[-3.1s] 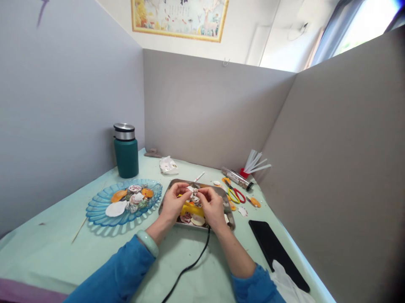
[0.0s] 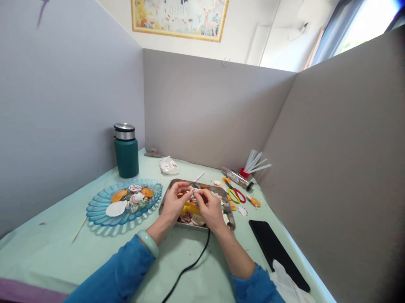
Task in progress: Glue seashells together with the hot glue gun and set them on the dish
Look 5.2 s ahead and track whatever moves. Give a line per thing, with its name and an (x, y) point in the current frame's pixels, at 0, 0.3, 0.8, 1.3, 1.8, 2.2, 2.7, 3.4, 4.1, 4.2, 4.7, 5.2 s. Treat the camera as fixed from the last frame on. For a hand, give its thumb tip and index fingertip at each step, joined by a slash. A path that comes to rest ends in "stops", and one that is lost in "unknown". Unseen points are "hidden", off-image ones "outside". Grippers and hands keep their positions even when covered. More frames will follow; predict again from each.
right hand: (197, 193)/(195, 198) (196, 194)/(195, 199) (199, 193)/(196, 197) (198, 193)/(195, 198) (199, 193)/(196, 198) (200, 192)/(197, 197) (198, 194)/(195, 195) (198, 194)/(195, 192) (197, 195)/(194, 193) (197, 194)/(194, 192) (198, 194)/(196, 191) (198, 193)/(198, 188)

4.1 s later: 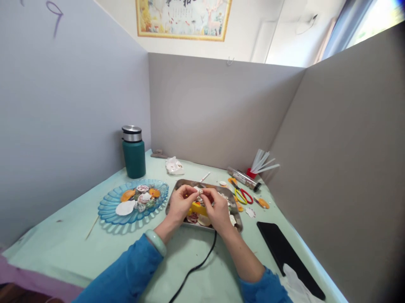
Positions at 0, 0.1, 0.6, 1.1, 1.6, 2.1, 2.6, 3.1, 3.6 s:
yellow hot glue gun: (198, 210) (198, 210) (198, 210) (198, 210) (196, 209) (216, 181) (222, 181) (216, 184) (215, 186)
small white seashell piece: (199, 192) (198, 191) (198, 191) (199, 189) (195, 188) (191, 183) (201, 192) stops
left hand: (199, 192)/(195, 193) (200, 192)/(196, 193) (199, 192)/(196, 193) (198, 190)/(195, 191) (196, 189)/(193, 190) (190, 185)/(187, 184) (197, 194)/(198, 195) (198, 198)/(201, 200) (197, 197)/(199, 199)
right hand: (203, 195)/(199, 193) (202, 195)/(199, 193) (203, 194)/(201, 191) (203, 193)/(203, 188) (199, 215)/(198, 208) (216, 191)/(216, 187) (210, 191)/(213, 188) (206, 193)/(208, 190) (208, 191)/(208, 191)

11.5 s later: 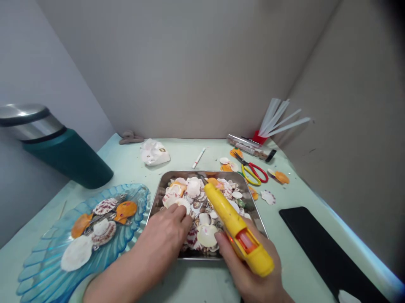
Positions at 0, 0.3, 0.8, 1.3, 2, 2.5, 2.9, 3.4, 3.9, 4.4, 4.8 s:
yellow hot glue gun: (233, 223) (232, 222) (235, 224) (238, 219) (239, 213) (244, 216) (241, 215) (242, 216) (234, 198) (220, 183) (214, 175)
left hand: (187, 228)/(187, 231) (195, 234)/(192, 236) (197, 225)/(201, 226) (195, 228)/(199, 233) (206, 227)/(211, 230) (199, 230)/(200, 224) (199, 226)/(205, 228) (207, 236)/(210, 232) (205, 227)/(212, 221) (194, 211)/(199, 208) (183, 191)/(188, 193)
right hand: (219, 237)/(222, 225) (220, 236)/(223, 227) (220, 236)/(223, 226) (221, 230)/(223, 225) (223, 231)/(226, 233) (223, 230)/(228, 238) (222, 230)/(226, 232) (222, 231)/(226, 234) (224, 216)/(227, 206) (210, 201)/(214, 197) (204, 193)/(207, 191)

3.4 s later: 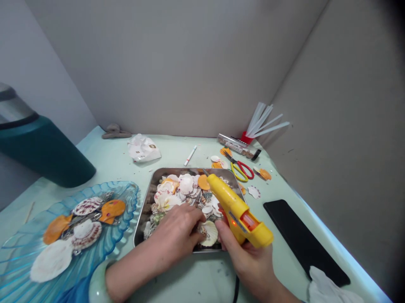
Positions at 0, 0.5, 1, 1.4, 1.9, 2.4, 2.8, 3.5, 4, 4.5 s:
yellow hot glue gun: (235, 209) (227, 192) (214, 178) (209, 171) (205, 184) (219, 183) (225, 180) (232, 180) (223, 181) (189, 207)
green spiral seashell: hidden hidden hidden hidden hidden hidden hidden (188, 232) (188, 232) (163, 236)
left hand: (201, 231)/(203, 227) (199, 221)/(206, 216) (189, 206)/(193, 204) (178, 187)/(182, 189) (191, 203)/(196, 193) (186, 212)/(187, 194) (186, 220)/(184, 220) (191, 217)/(195, 220) (182, 220)/(187, 218) (164, 225)/(166, 209)
right hand: (217, 224)/(220, 226) (218, 210)/(221, 200) (205, 196)/(208, 192) (200, 188)/(202, 186) (197, 200)/(199, 198) (205, 197)/(205, 192) (210, 192)/(210, 188) (214, 189)/(216, 187) (209, 193)/(209, 191) (172, 220)/(178, 214)

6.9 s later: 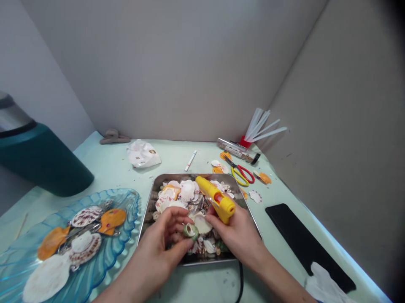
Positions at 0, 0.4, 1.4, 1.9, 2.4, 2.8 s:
yellow hot glue gun: (215, 198) (216, 199) (226, 221) stops
green spiral seashell: (190, 231) (189, 223) (180, 211) (177, 210) stops
left hand: (195, 238)/(190, 218) (191, 226)/(186, 211) (181, 213)/(181, 203) (179, 212)/(177, 202) stops
right hand: (210, 214)/(210, 213) (210, 214)/(209, 206) (221, 243)/(220, 237) (220, 241)/(222, 238) (220, 242)/(222, 238) (219, 242)/(218, 237)

